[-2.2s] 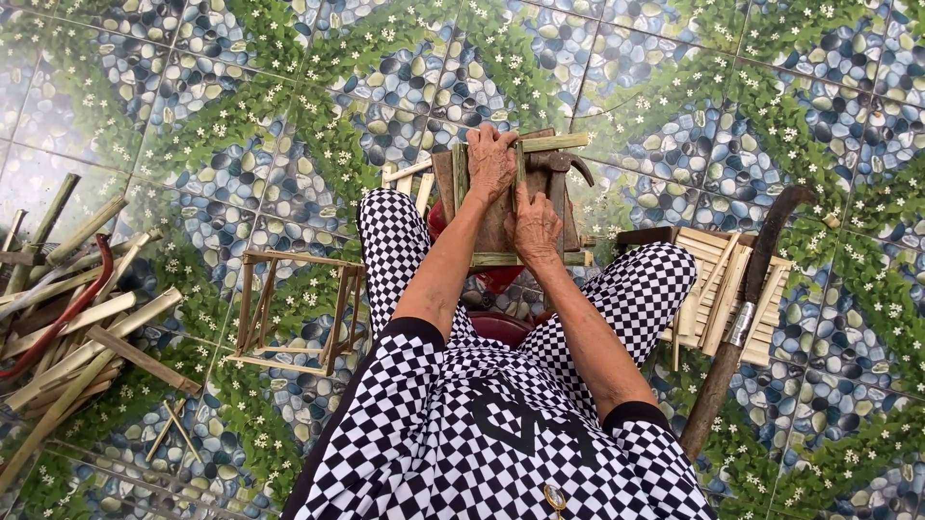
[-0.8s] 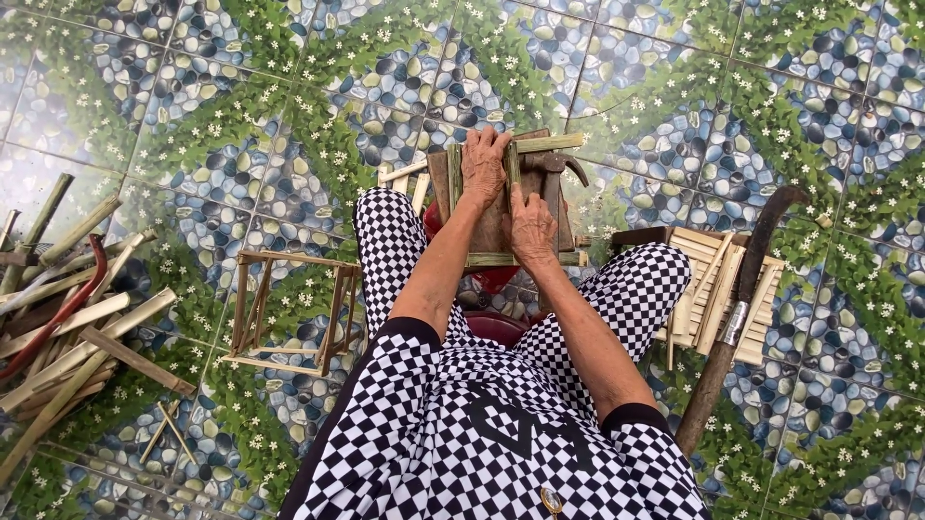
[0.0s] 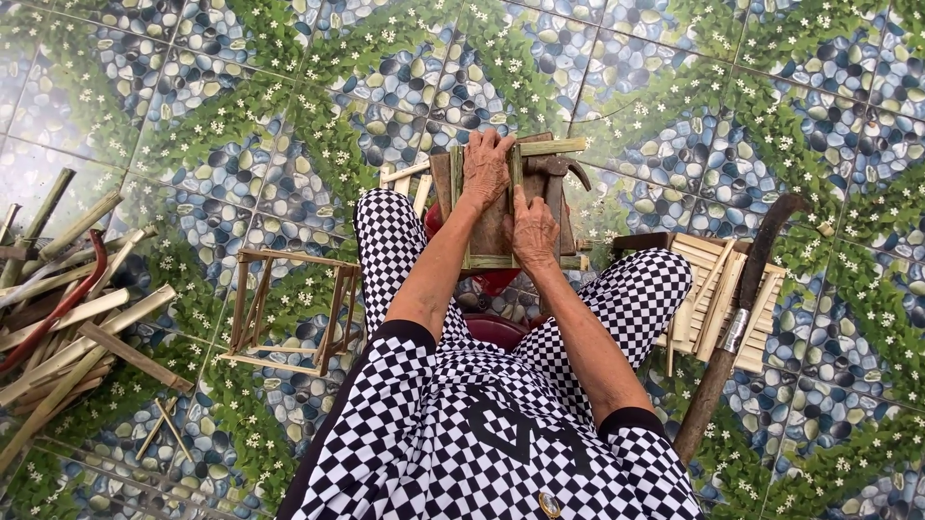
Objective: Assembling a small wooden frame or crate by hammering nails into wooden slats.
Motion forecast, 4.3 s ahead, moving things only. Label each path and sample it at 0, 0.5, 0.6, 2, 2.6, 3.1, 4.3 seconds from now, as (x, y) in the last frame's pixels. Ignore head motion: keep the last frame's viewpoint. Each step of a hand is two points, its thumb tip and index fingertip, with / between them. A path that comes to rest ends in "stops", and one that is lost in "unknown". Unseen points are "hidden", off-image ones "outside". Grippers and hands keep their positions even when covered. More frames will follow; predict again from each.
left hand: (499, 159)/(509, 148) (501, 155)/(510, 147) (501, 155)/(509, 148) (518, 157)/(514, 136) stops
right hand: (509, 214)/(520, 183) (509, 215)/(520, 183) (509, 215)/(521, 183) (508, 216)/(520, 184) (507, 216)/(520, 185) (507, 218)/(519, 186) (537, 230)/(560, 214)

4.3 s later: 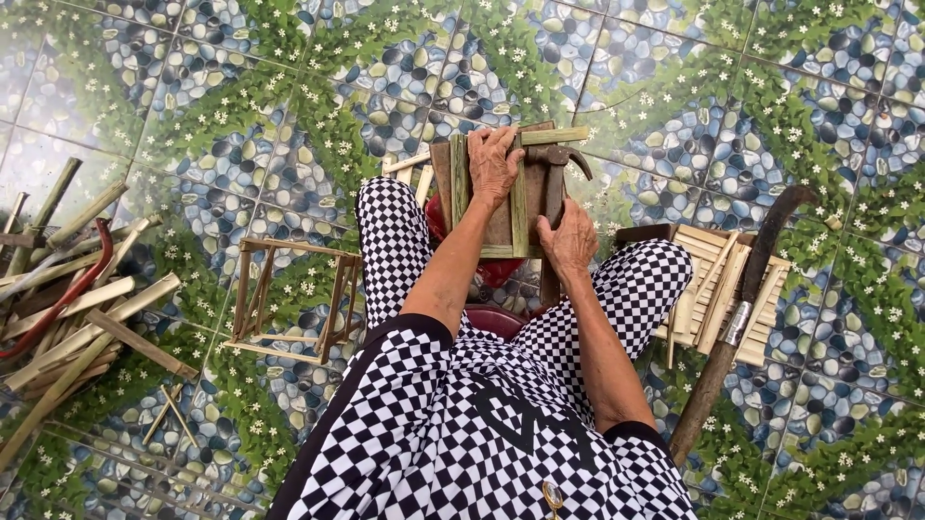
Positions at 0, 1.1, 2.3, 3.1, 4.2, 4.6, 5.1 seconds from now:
claw hammer with wooden handle: (554, 202) (552, 166) (543, 164) (550, 151) (543, 165) (547, 158) (548, 168)
right hand: (539, 219)/(563, 203) (544, 191)/(561, 159) (540, 188)/(550, 146) (544, 180)/(558, 139) (541, 194)/(552, 156) (542, 188)/(557, 150) (544, 195)/(555, 159)

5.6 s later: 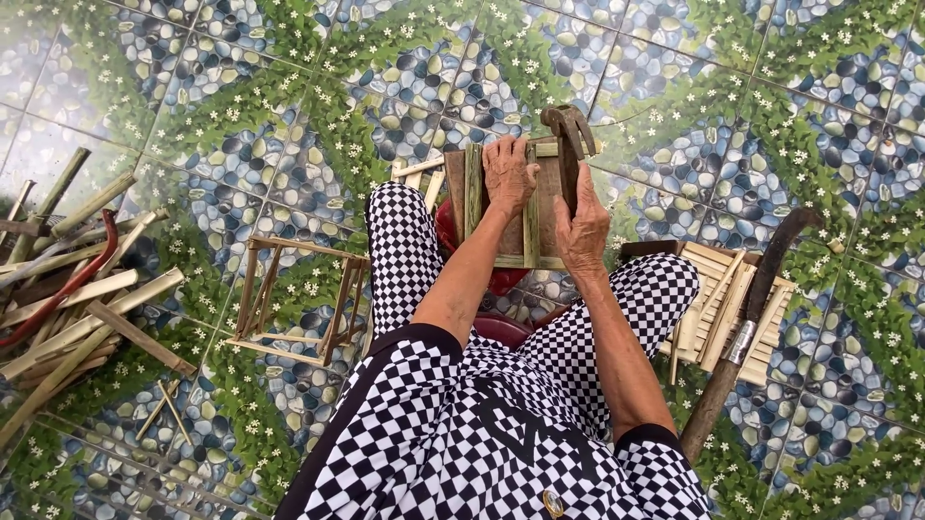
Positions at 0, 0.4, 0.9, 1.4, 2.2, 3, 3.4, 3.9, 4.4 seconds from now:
claw hammer with wooden handle: (569, 168) (565, 176) (567, 170) (556, 182) (560, 179) (561, 183) (571, 168) (567, 189) (562, 181)
right hand: (559, 197)/(580, 162) (557, 205)/(573, 172) (559, 197)/(575, 164) (554, 208)/(565, 173) (557, 205)/(568, 172) (556, 208)/(568, 176) (561, 194)/(581, 163) (558, 213)/(572, 183) (552, 203)/(565, 173)

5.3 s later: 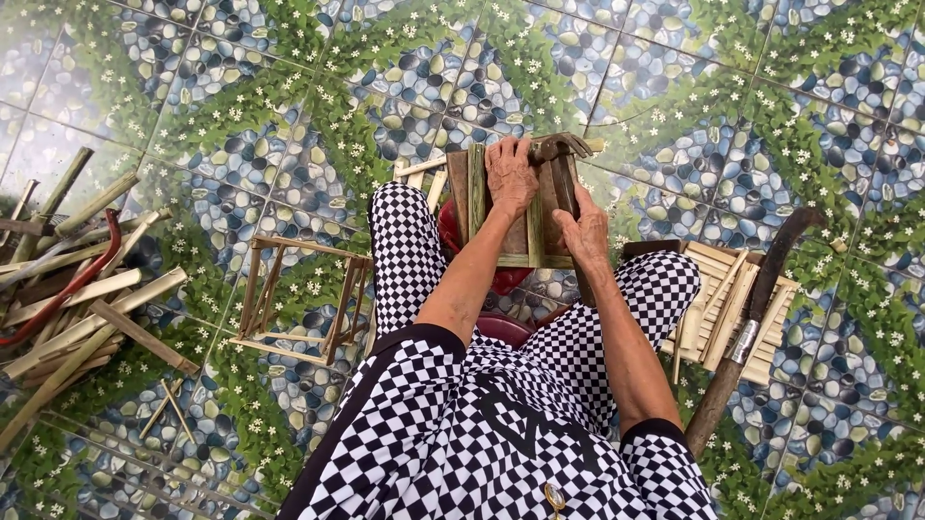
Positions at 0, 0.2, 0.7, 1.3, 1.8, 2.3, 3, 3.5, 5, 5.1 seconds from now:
claw hammer with wooden handle: (565, 191) (562, 184) (578, 179) (569, 168) (570, 159) (566, 138) (571, 141) (574, 137) (565, 238) (563, 246)
right hand: (556, 208)/(565, 177) (552, 203)/(561, 174) (566, 195)/(580, 166) (562, 188)/(569, 158) (558, 176)/(568, 150) (566, 160)/(571, 149) (567, 161)/(575, 159) (573, 158)/(578, 154) (550, 245)/(577, 259) (556, 235)/(581, 248)

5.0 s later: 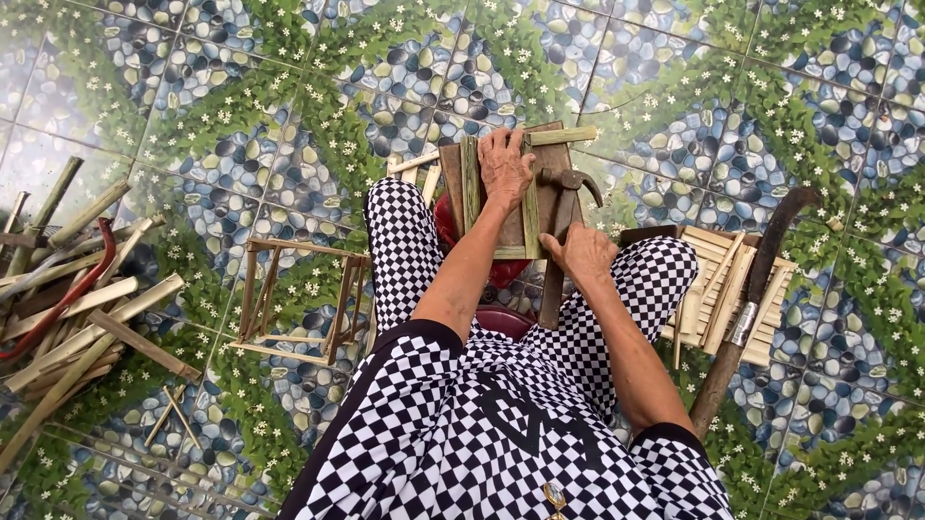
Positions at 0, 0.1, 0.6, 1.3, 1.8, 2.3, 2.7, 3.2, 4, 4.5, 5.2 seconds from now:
claw hammer with wooden handle: (561, 224) (559, 232) (559, 232) (559, 232) (559, 232) (559, 232) (559, 232) (559, 232) (561, 230) (570, 226) (567, 183)
right hand: (546, 233)/(574, 246) (552, 222)/(577, 234) (536, 154)/(531, 138) (530, 144)/(531, 135) (527, 132)/(537, 134) (522, 132)/(532, 135) (526, 134)/(534, 136) (528, 135)/(535, 133) (544, 246)/(572, 245) (566, 239)/(582, 230) (557, 205)/(575, 177)

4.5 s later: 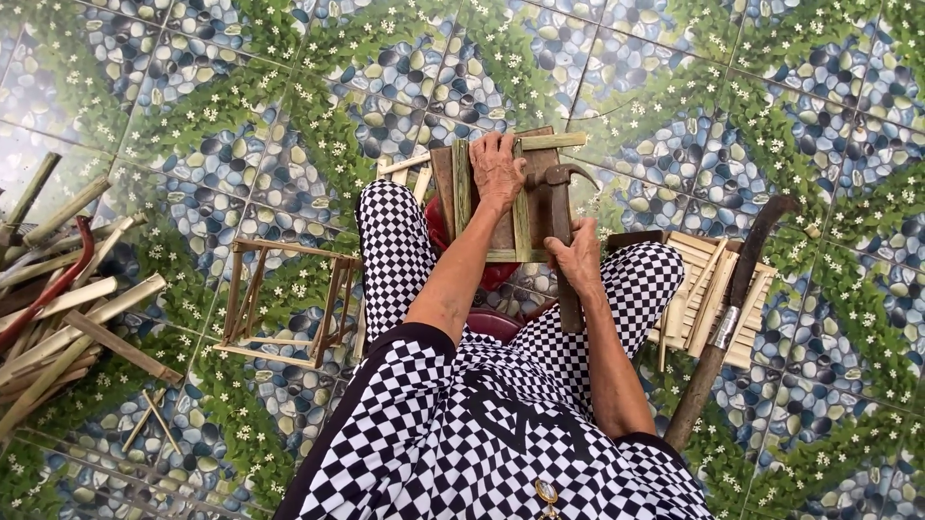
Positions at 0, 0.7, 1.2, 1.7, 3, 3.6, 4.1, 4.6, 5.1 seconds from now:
claw hammer with wooden handle: (561, 224) (556, 182) (549, 177) (547, 174) (547, 184) stops
right hand: (556, 238)/(572, 230) (548, 205)/(565, 177) (541, 200)/(558, 172) (539, 199)/(556, 172) (542, 208)/(554, 181) stops

